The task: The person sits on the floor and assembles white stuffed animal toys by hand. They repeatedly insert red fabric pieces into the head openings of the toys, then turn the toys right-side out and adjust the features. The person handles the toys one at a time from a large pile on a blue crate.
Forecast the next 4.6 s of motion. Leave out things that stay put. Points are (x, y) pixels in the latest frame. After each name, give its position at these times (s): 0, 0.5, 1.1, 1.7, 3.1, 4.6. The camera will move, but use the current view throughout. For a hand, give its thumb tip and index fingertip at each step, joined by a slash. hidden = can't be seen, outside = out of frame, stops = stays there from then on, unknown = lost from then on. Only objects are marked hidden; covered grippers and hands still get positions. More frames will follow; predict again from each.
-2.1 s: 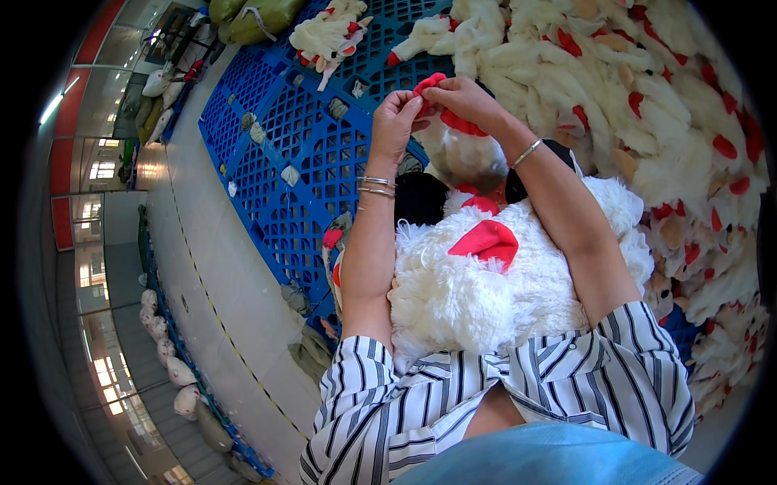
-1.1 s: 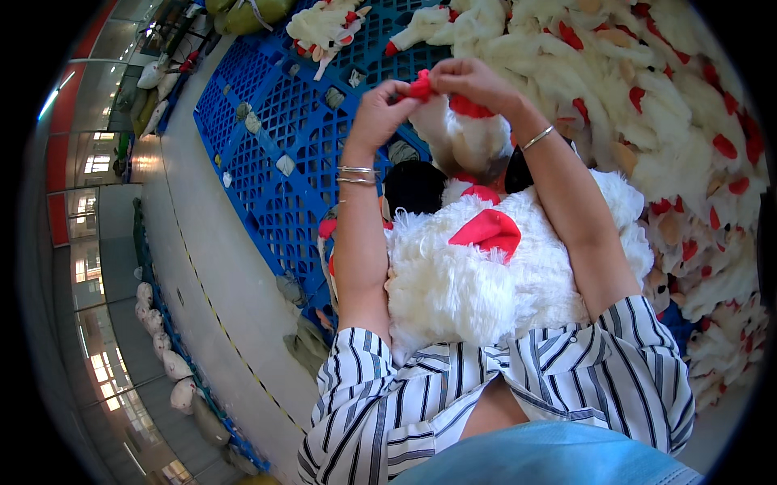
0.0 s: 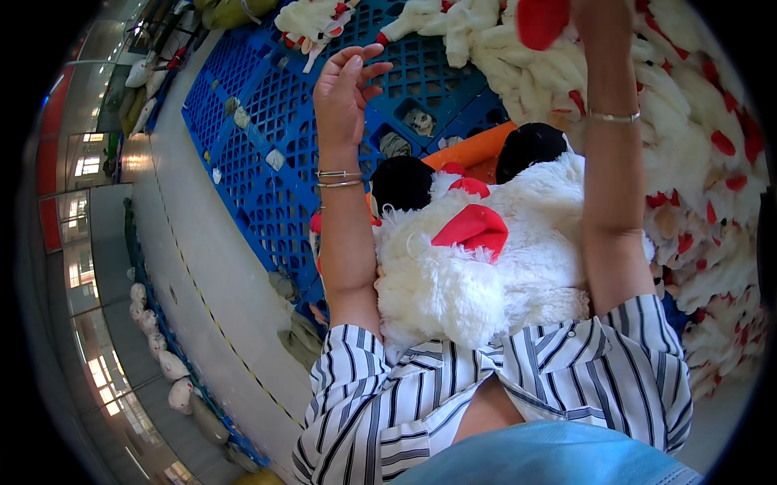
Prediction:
white plush lamb skin with red feet: (559, 17) (575, 41) hidden hidden hidden hidden
white plush lamb skin with red feet: (467, 273) (466, 254) (472, 89) (402, 83) (426, 87) (407, 102)
left hand: (351, 63)/(356, 52) (383, 55)/(395, 53) (415, 70)/(425, 63) (410, 99)/(404, 70) (315, 85)/(328, 84) (331, 81)/(348, 77)
right hand: outside (432, 212)/(442, 209) outside (413, 79)/(402, 52) (479, 21)/(476, 28) (424, 55)/(423, 64)

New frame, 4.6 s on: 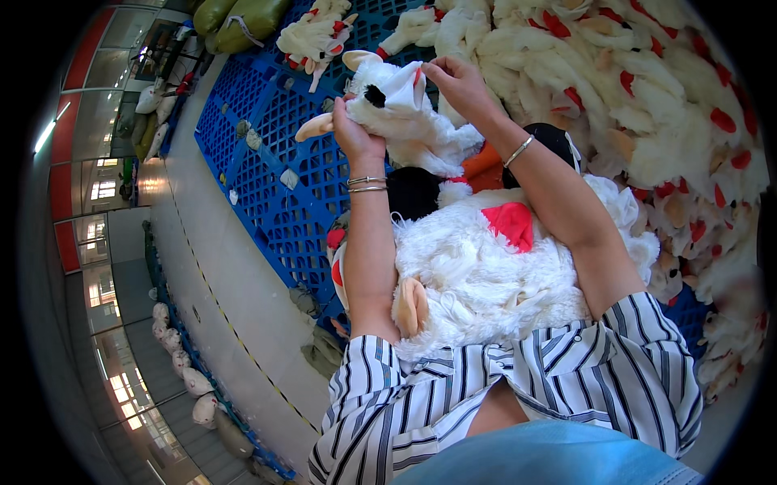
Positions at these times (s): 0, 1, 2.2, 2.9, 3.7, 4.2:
white plush lamb skin with red feet: (410, 115) (410, 121) (452, 86) (462, 90) (440, 132) (450, 134)
left hand: (335, 100)/(351, 95) (339, 95)/(358, 98) (452, 106)/(442, 84) (472, 129)/(466, 91) (421, 97)/(406, 91) (427, 99)/(416, 96)
right hand: (421, 68)/(422, 77) (416, 98)/(416, 110) (466, 45)/(467, 42) (463, 50)/(447, 53) (418, 89)/(416, 77) (420, 83)/(414, 77)

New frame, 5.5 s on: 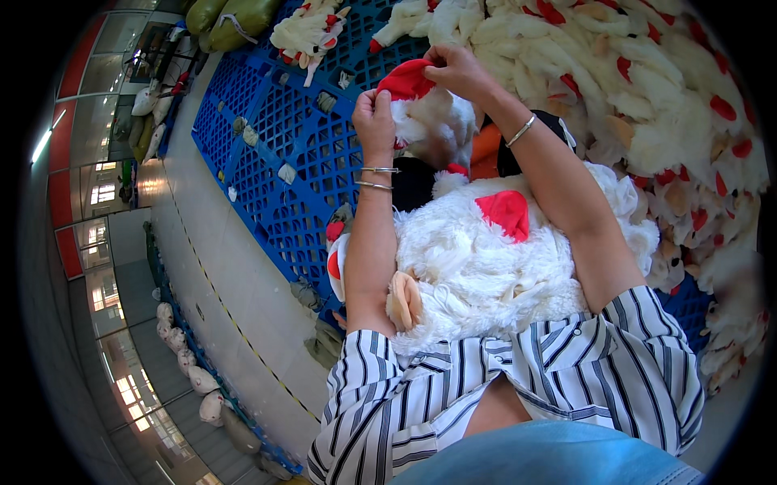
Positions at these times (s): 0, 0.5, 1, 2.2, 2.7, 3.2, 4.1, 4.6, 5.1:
white plush lamb skin with red feet: (433, 119) (447, 136) (450, 135) (442, 125) (444, 128) (450, 133) (447, 125) stops
left hand: (386, 90)/(387, 94) (418, 101)/(416, 99) (382, 90)/(392, 88) (375, 85)/(380, 85) (397, 88)/(392, 83) (404, 106)/(404, 90) (402, 94)/(402, 93) (397, 89)/(400, 85) (394, 88)/(401, 85)
right hand: (424, 70)/(425, 66) (427, 101)/(418, 90) (410, 104)/(408, 92) (404, 86)/(405, 79) (407, 93)/(415, 85) (406, 99)/(403, 91) (419, 83)/(420, 76) (424, 72)/(422, 65) (419, 73)/(420, 68)

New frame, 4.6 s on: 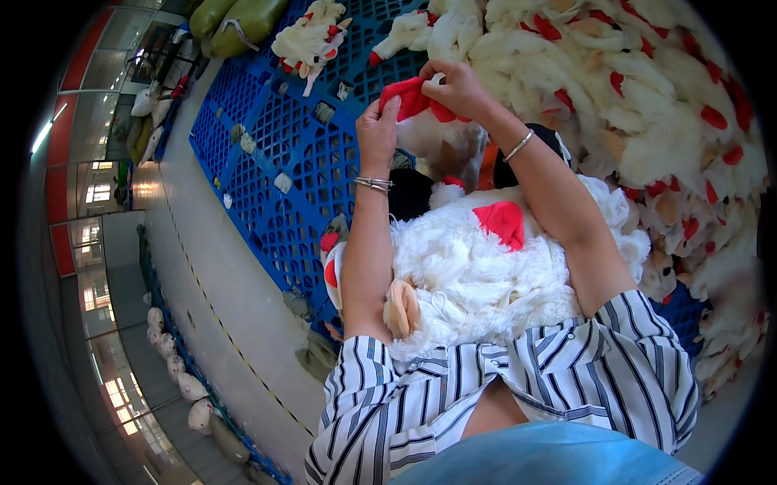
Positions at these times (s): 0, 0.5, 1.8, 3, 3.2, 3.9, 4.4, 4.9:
white plush lamb skin with red feet: (477, 259) (477, 259) (477, 259) (412, 87) (389, 92) (439, 117) (426, 144) (406, 125)
left hand: (397, 100)/(400, 97) (395, 99)/(402, 97) (371, 105)/(379, 101) (380, 92)/(369, 70) (379, 95)/(370, 80) (370, 104)/(387, 88) (389, 100)/(399, 107) (302, 121)/(316, 117)
right hand: (424, 85)/(423, 78) (420, 86)/(421, 81) (423, 216)/(422, 206) (402, 117)/(388, 93) (408, 87)/(396, 66) (425, 75)/(416, 76) (403, 104)/(408, 98) (447, 48)/(439, 49)

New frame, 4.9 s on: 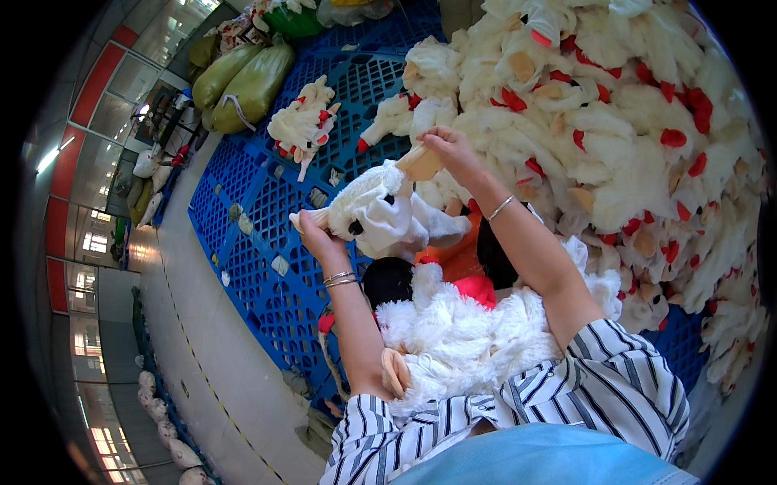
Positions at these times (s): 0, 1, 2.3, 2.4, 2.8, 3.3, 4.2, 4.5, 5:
white plush lamb skin with red feet: (391, 216) (422, 224) (398, 224) (401, 203) (394, 204) (424, 186) (422, 221) (407, 236) (416, 245)
left hand: (301, 211)/(313, 207) (402, 203)/(403, 204) (357, 194)/(367, 189) (361, 191)/(371, 188) (329, 179)/(340, 160) (418, 199)/(394, 183) (399, 196)/(401, 189) (380, 199)/(391, 196) (388, 198)/(394, 197)
right hand: (421, 141)/(415, 143) (418, 133)/(413, 142) (399, 183)/(392, 192) (436, 130)/(418, 138) (406, 208)/(400, 190) (431, 148)/(425, 153) (416, 182)/(412, 184) (402, 185)/(401, 178) (406, 210)/(408, 199)

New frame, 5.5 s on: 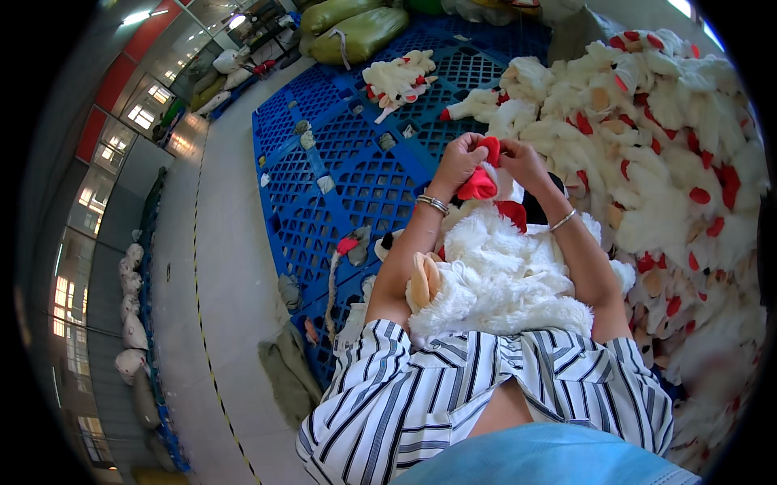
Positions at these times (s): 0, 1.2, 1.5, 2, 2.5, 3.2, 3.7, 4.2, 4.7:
white plush lamb skin with red feet: (488, 176) (496, 170) (493, 176) (494, 184) (503, 181) (496, 144) hidden hidden hidden
white plush lamb skin with red feet: (495, 281) (495, 281) (495, 281) (495, 281) (495, 281) (495, 281) (495, 281) (513, 273) (510, 245)
left hand: (486, 148)/(488, 143) (457, 123)/(454, 118) (462, 129)/(459, 123) (476, 140)/(472, 136) (490, 151)/(493, 143) (470, 105)/(486, 103) (460, 108)/(472, 107) (460, 119)/(472, 119) (477, 130)/(492, 137)
right hand: (499, 154)/(492, 150) (520, 136)/(515, 131) (499, 153)/(499, 149) (487, 167)/(488, 155) (506, 152)/(508, 149) (490, 149)/(487, 134) (637, 69)/(623, 61) (471, 324)/(453, 298) (501, 177)/(495, 168)

